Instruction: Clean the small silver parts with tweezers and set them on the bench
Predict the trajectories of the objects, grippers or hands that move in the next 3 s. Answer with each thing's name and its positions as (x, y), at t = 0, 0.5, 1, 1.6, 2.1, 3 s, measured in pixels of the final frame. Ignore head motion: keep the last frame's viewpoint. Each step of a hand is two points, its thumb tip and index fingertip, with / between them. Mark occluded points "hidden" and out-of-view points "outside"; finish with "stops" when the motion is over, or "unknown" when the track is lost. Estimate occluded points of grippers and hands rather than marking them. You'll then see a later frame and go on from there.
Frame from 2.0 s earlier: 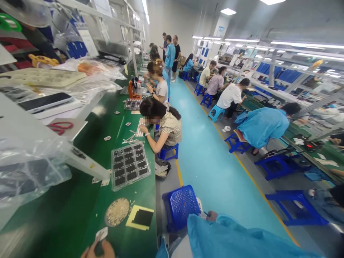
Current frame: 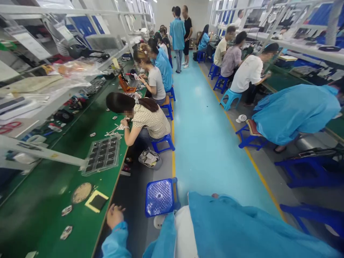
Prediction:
black tweezers: hidden (190, 180) (182, 194) (163, 205) (141, 214) (80, 243)
small silver part: hidden (165, 188) (171, 202) (140, 228) (114, 233) (68, 255)

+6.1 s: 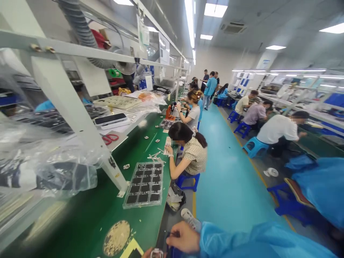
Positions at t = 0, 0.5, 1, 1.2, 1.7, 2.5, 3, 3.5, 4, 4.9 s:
black tweezers: (173, 234) (174, 230) (165, 222) (158, 236) (155, 238) (140, 227) (143, 227) (142, 227) (141, 237) (141, 235)
small silver part: hidden hidden hidden (151, 247) outside outside outside outside outside outside
right hand: (168, 241)/(169, 244) (175, 239)/(172, 234) (158, 233)/(157, 231) (156, 246)/(151, 240) (152, 244)/(149, 244) (136, 241)/(137, 237) (139, 238)/(138, 236) (138, 240)/(138, 238) (136, 248)/(135, 248) (136, 246)/(135, 245)

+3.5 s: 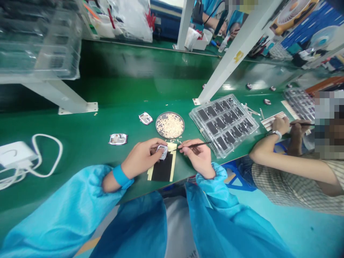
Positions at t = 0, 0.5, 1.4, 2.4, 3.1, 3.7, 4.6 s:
black tweezers: (195, 145) (187, 152) (190, 150) (185, 155) (149, 145) (147, 143) (215, 122)
left hand: (166, 150)/(167, 146) (167, 147)/(166, 143) (168, 145)/(167, 139) (168, 151)/(169, 141) (166, 146)/(163, 135) (165, 143)/(161, 134) (162, 143)/(161, 142)
right hand: (182, 148)/(183, 147) (176, 152)/(176, 150) (177, 151)/(179, 149) (172, 154)/(169, 153) (241, 140)/(228, 143) (233, 113)/(234, 117) (204, 127)/(203, 126)

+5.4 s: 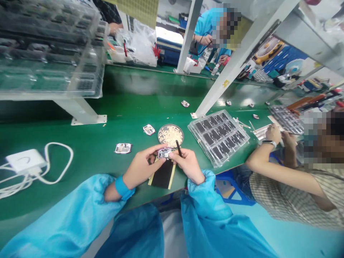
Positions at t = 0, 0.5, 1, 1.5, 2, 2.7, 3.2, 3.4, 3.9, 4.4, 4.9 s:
black tweezers: (179, 149) (181, 148) (178, 149) (176, 151) (179, 148) (176, 149) (173, 156) (183, 137) (189, 160) (182, 152) (183, 154)
small silver part: (164, 153) (167, 151) (171, 152) (173, 153) (171, 154) (165, 157) (161, 156) (162, 153) (166, 150) (176, 157) (177, 159)
left hand: (164, 159)/(166, 145) (166, 157)/(164, 144) (169, 159)/(169, 147) (169, 158)/(171, 149) (167, 158)/(169, 152) (163, 157)/(167, 152) (161, 156)/(165, 151) (160, 155)/(164, 148) (162, 151)/(161, 144) (169, 154)/(169, 148) (169, 157)/(170, 150)
right hand: (169, 154)/(170, 158) (168, 154)/(173, 152) (168, 155)/(169, 150) (167, 156)/(168, 153) (165, 156)/(173, 156) (168, 155)/(168, 153) (167, 157)/(168, 156) (177, 141)/(177, 142) (186, 156)/(184, 153) (180, 151)/(176, 148) (178, 154)/(177, 152)

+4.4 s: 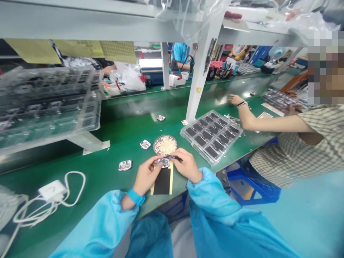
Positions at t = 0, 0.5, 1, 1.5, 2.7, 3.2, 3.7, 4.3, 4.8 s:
black tweezers: (174, 158) (175, 159) (183, 155) (197, 149) (179, 154) (174, 156) (173, 161) (174, 162) (177, 159)
small silver part: (163, 163) (164, 164) (138, 129) (126, 129) stops
small silver part: (161, 118) (161, 118) (161, 118) hidden (153, 165) (152, 164) (154, 167) (154, 166) (156, 163)
left hand: (163, 163)/(164, 157) (164, 165)/(165, 159) (141, 127)/(141, 125) unknown
right hand: (172, 157)/(168, 155) (170, 160)/(170, 158) (178, 155)/(179, 157) (191, 152)/(188, 159) (167, 158)/(168, 157) (163, 161)/(164, 161) (162, 164)/(162, 164) (162, 165)/(162, 164) (165, 163)/(165, 162)

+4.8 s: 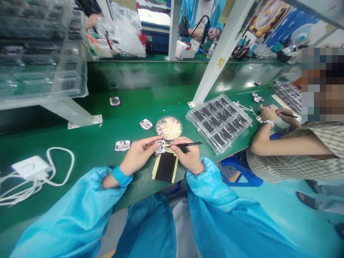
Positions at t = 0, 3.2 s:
black tweezers: (186, 144) (309, 181)
clear plastic tray of black pieces: (219, 122) (261, 29)
right hand: (171, 147)/(172, 146) (294, 159)/(308, 153)

